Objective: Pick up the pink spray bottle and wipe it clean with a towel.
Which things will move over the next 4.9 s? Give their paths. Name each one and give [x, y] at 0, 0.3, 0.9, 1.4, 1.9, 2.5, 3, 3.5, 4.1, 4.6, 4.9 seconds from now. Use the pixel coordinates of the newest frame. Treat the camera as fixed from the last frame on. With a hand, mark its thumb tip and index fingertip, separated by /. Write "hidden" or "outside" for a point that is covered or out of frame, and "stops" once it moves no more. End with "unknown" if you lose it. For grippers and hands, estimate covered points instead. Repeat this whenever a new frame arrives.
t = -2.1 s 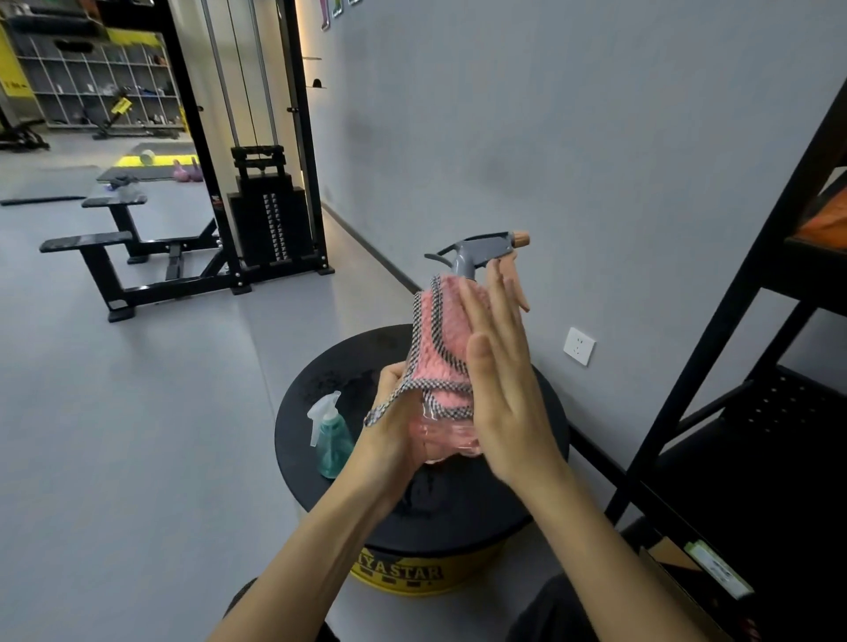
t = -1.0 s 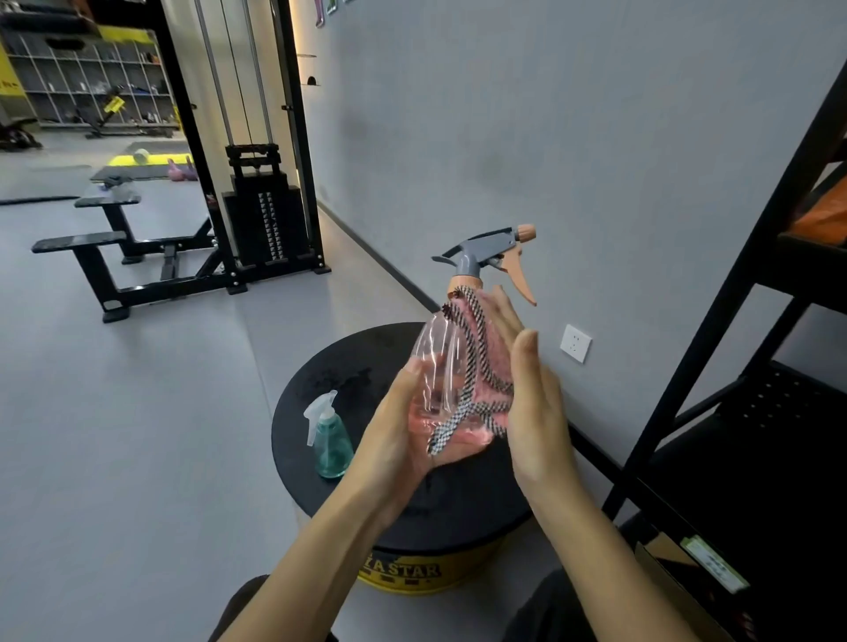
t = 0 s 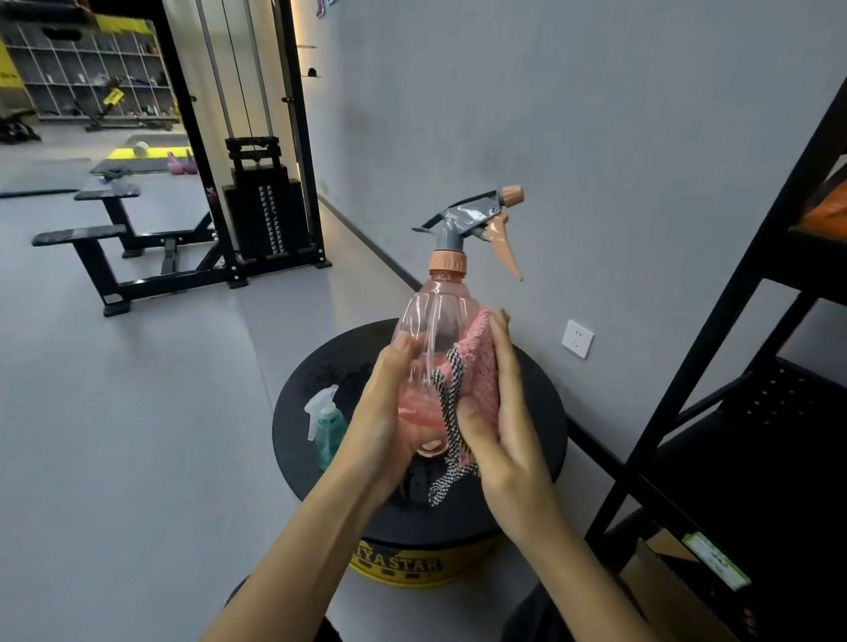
pink spray bottle: [438, 344] [443, 347] [441, 342] [445, 346] [453, 344] [452, 343] [446, 335] [445, 339] [443, 344] [453, 338] [469, 344]
pink towel with checkered trim: [474, 384] [461, 351] [469, 349] [467, 340] [483, 335] [475, 343] [459, 358] [455, 380] [465, 364] [476, 387] [490, 330]
left hand: [425, 327]/[442, 331] [417, 340]/[459, 336] [404, 338]/[460, 343] [406, 345]/[463, 352] [437, 346]/[463, 352] [456, 359]/[476, 349] [431, 343]/[478, 346] [421, 337]/[460, 334] [446, 355]/[480, 344] [448, 353]/[468, 334] [471, 372]/[488, 376]
right hand: [458, 388]/[494, 309] [468, 346]/[479, 276] [471, 361]/[491, 290] [478, 342]/[487, 276] [496, 327]/[502, 268] [491, 335]/[502, 271] [475, 359]/[485, 290] [469, 386]/[482, 314] [485, 361]/[492, 295] [488, 396]/[505, 329] [512, 316]/[509, 258]

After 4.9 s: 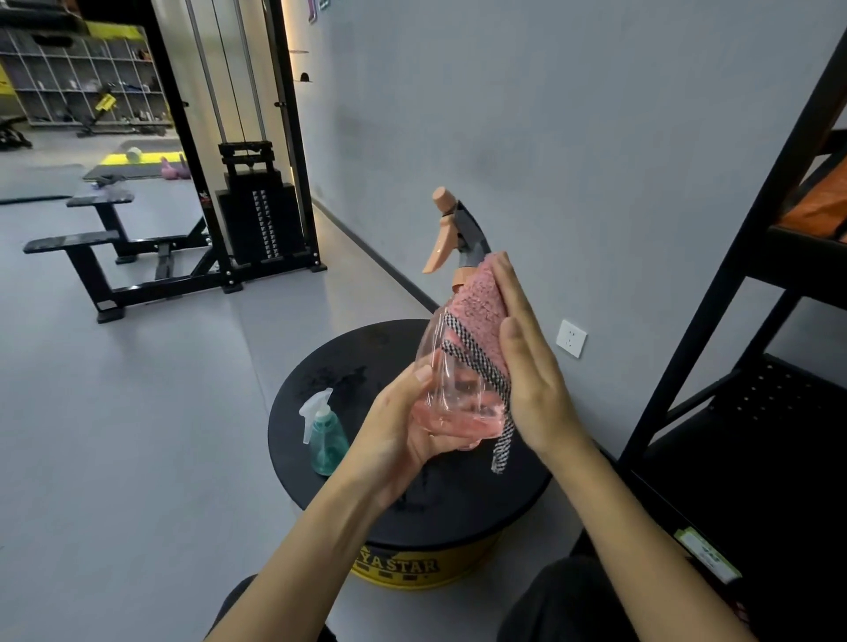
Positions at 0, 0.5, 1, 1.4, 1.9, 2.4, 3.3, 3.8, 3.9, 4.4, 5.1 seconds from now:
pink spray bottle: [457, 344] [445, 346] [439, 330] [432, 330] [443, 345] [440, 352] [426, 343] [434, 342] [427, 341] [431, 345] [437, 348]
pink towel with checkered trim: [478, 331] [465, 359] [461, 380] [447, 353] [458, 336] [457, 345] [433, 389] [458, 355] [440, 382] [451, 364] [446, 394]
left hand: [459, 372]/[476, 376] [425, 347]/[463, 349] [411, 335]/[453, 326] [402, 336]/[450, 336] [417, 348]/[460, 350] [425, 366]/[467, 370] [389, 344]/[447, 345] [395, 343]/[451, 345] [383, 344]/[442, 340] [395, 341]/[458, 347] [414, 345]/[463, 365]
right hand: [499, 317]/[495, 260] [484, 346]/[489, 282] [471, 378]/[490, 308] [460, 348]/[473, 277] [472, 322]/[481, 263] [469, 337]/[490, 271] [434, 398]/[464, 318] [469, 340]/[481, 272] [445, 385]/[469, 304] [457, 356]/[476, 283] [459, 398]/[486, 319]

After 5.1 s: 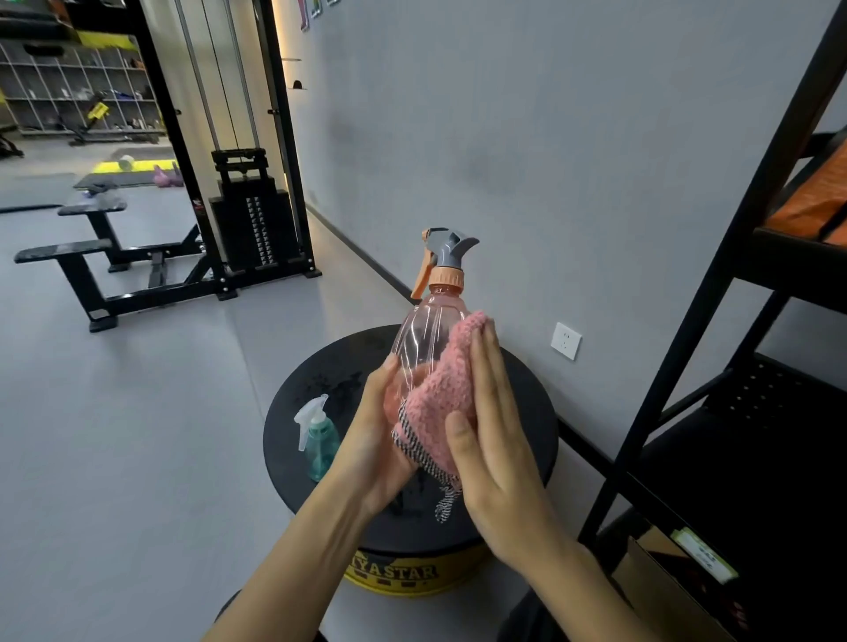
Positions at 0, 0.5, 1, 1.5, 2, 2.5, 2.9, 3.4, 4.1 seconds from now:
pink towel with checkered trim: [439, 400] [445, 372] [456, 351] [439, 385] [431, 403] [432, 410] [444, 367] [461, 350] [437, 371]
left hand: [407, 351]/[457, 370] [395, 356]/[458, 364] [402, 364]/[457, 368] [404, 356]/[459, 367] [389, 352]/[451, 362] [373, 352]/[431, 351] [397, 363]/[446, 357] [433, 376]/[466, 389] [387, 356]/[452, 356]
right hand: [452, 403]/[478, 324] [460, 360]/[476, 289] [471, 328]/[475, 269] [461, 367]/[473, 299] [453, 393]/[462, 319] [443, 408]/[471, 328] [466, 348]/[470, 285] [480, 331]/[487, 276] [456, 355]/[467, 282]

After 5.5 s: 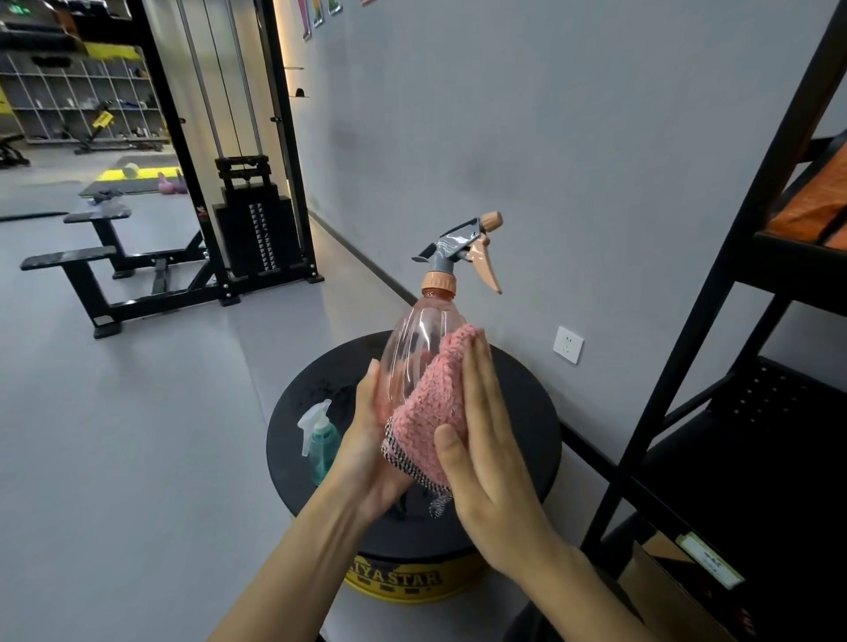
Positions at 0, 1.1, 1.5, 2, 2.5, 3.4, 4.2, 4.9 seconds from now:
pink spray bottle: [423, 357] [463, 386] [466, 389] [468, 387] [467, 379] [455, 370] stops
pink towel with checkered trim: [431, 413] [473, 340] [484, 343] [483, 339] [471, 332] [463, 330] [460, 323] [465, 320]
left hand: [381, 361]/[443, 364] [409, 389]/[475, 400] [467, 421]/[479, 398] [478, 423]/[484, 403] [454, 412]/[487, 404] [428, 399]/[483, 402] [409, 399]/[483, 415] [430, 418]/[486, 404]
right hand: [441, 420]/[469, 333] [461, 309]/[442, 321] [465, 303]/[461, 343] [458, 307]/[468, 342] [461, 306]/[455, 333] [452, 301]/[442, 323] [464, 301]/[437, 319] [465, 290]/[442, 309]

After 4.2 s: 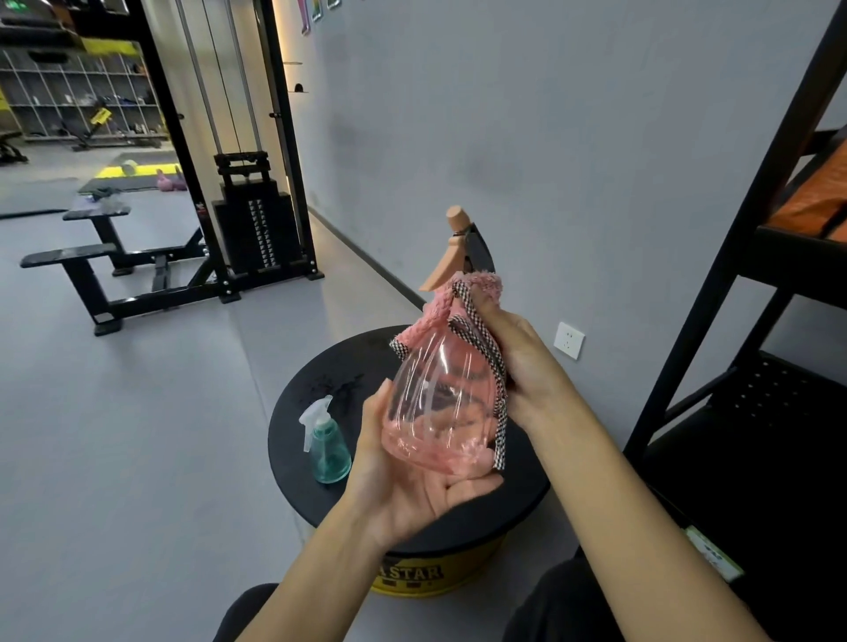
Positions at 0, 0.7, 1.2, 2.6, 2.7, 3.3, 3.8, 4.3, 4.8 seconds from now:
pink towel with checkered trim: [462, 318] [467, 315] [471, 314] [465, 320] [477, 323] [465, 315] [460, 315] [462, 325] [477, 331]
left hand: [411, 393]/[485, 409] [433, 412]/[487, 399] [440, 403]/[480, 388] [417, 391]/[477, 395] [424, 381]/[455, 377] [434, 421]/[489, 399] [418, 403]/[483, 397] [440, 402]/[471, 386] [459, 401]/[467, 377]
right hand: [465, 296]/[438, 314] [467, 284]/[444, 304] [462, 286]/[451, 307] [463, 295]/[447, 313] [462, 289]/[456, 313] [464, 293]/[447, 311] [459, 292]/[444, 311] [447, 285]/[442, 310] [454, 286]/[455, 312]

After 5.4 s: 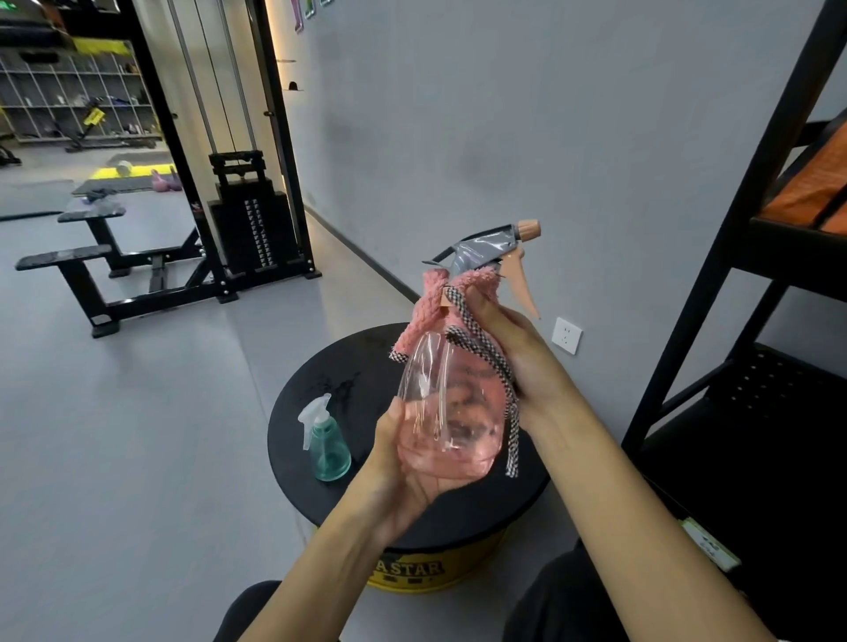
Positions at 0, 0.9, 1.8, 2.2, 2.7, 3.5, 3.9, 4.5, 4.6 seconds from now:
pink spray bottle: [454, 371] [451, 368] [452, 368] [451, 365] [434, 356] [441, 373] stops
pink towel with checkered trim: [466, 318] [461, 329] [470, 324] [466, 333] [498, 349] [500, 326] [501, 334] [491, 336] [493, 336]
left hand: [424, 413]/[484, 400] [456, 398]/[465, 381] [445, 404]/[480, 391] [469, 423]/[459, 378] [437, 403]/[461, 378] [440, 422]/[456, 375] [439, 427]/[453, 380] [434, 422]/[447, 381] [434, 423]/[449, 384]
right hand: [463, 297]/[438, 310] [443, 301]/[439, 316] [460, 297]/[426, 310] [436, 296]/[440, 322] [517, 305]/[466, 310] [497, 267]/[490, 319] [494, 283]/[487, 328] [480, 284]/[474, 324] [483, 280]/[483, 326]

